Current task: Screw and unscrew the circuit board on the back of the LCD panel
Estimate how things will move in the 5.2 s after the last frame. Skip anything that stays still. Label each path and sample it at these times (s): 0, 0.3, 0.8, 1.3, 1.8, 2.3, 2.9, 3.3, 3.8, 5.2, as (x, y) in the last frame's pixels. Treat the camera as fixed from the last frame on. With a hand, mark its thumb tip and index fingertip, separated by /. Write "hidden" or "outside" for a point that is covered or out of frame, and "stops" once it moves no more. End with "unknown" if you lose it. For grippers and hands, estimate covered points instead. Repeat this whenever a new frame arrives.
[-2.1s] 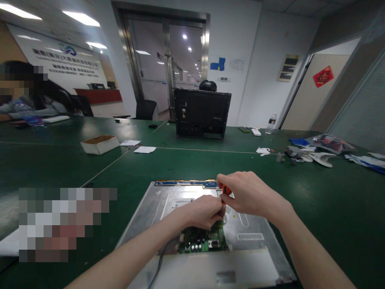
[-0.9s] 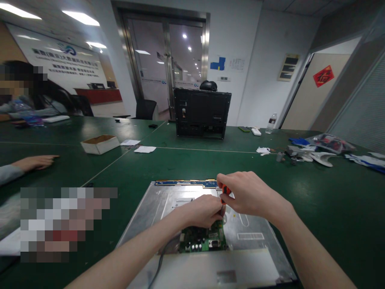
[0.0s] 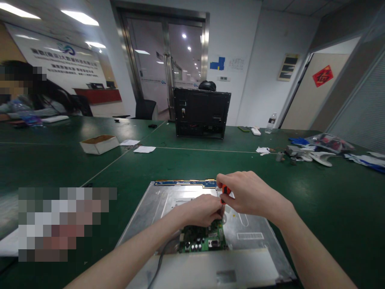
orange and black screwdriver: (226, 192) (226, 192) (226, 192) (225, 193) (228, 191) (231, 187) (235, 185) (236, 185) (234, 186) (236, 204)
left hand: (216, 217)/(219, 220) (217, 217)/(218, 220) (217, 217)/(218, 219) (216, 217)/(220, 221) (216, 218)/(220, 221) (215, 215)/(220, 212) (190, 198)/(188, 197) (186, 201)/(189, 203) (224, 253)/(227, 253) (240, 283)/outside
right hand: (226, 194)/(222, 191) (227, 194)/(222, 191) (226, 194)/(223, 191) (225, 194)/(223, 191) (226, 193)/(226, 190) (230, 190)/(229, 186) (233, 187)/(232, 183) (234, 187)/(234, 182) (232, 189)/(232, 184) (236, 211)/(233, 206)

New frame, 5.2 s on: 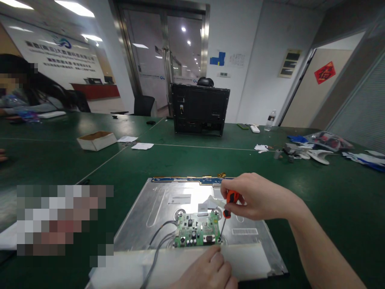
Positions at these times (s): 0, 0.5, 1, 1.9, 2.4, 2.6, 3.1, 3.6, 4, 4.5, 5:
orange and black screwdriver: (230, 201) (228, 202) (228, 202) (226, 209) (223, 213) (223, 213) (223, 211) (222, 212) (224, 213) (225, 218) (226, 223)
left hand: (233, 276)/(225, 285) (232, 273)/(231, 285) (235, 275)/(231, 286) (237, 273)/(230, 280) (236, 270)/(226, 280) (232, 265)/(220, 272) (209, 213)/(206, 224) (215, 245)/(222, 231) (216, 246)/(218, 238) (217, 244)/(223, 237) (219, 244)/(223, 237)
right hand: (230, 208)/(228, 203) (227, 208)/(226, 203) (226, 208)/(225, 204) (225, 214)/(223, 208) (222, 219)/(222, 214) (221, 219)/(222, 214) (222, 217)/(222, 213) (222, 217)/(221, 214) (222, 217)/(223, 213) (222, 223)/(224, 218) (228, 228)/(224, 224)

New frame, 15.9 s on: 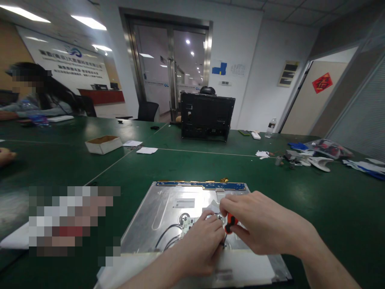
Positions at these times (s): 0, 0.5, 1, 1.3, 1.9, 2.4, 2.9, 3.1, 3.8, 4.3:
orange and black screwdriver: (230, 222) (231, 223) (228, 230) (229, 224) (232, 223) (231, 227) (230, 226) (229, 223) stops
left hand: (221, 249)/(225, 244) (222, 247)/(227, 243) (222, 248)/(231, 238) (223, 247)/(228, 241) stops
right hand: (234, 227)/(231, 223) (233, 226)/(231, 225) (227, 236)/(223, 231) (224, 228)/(226, 223) (232, 230)/(230, 224) (233, 234)/(229, 228) (231, 230)/(229, 225) (230, 226)/(227, 223) stops

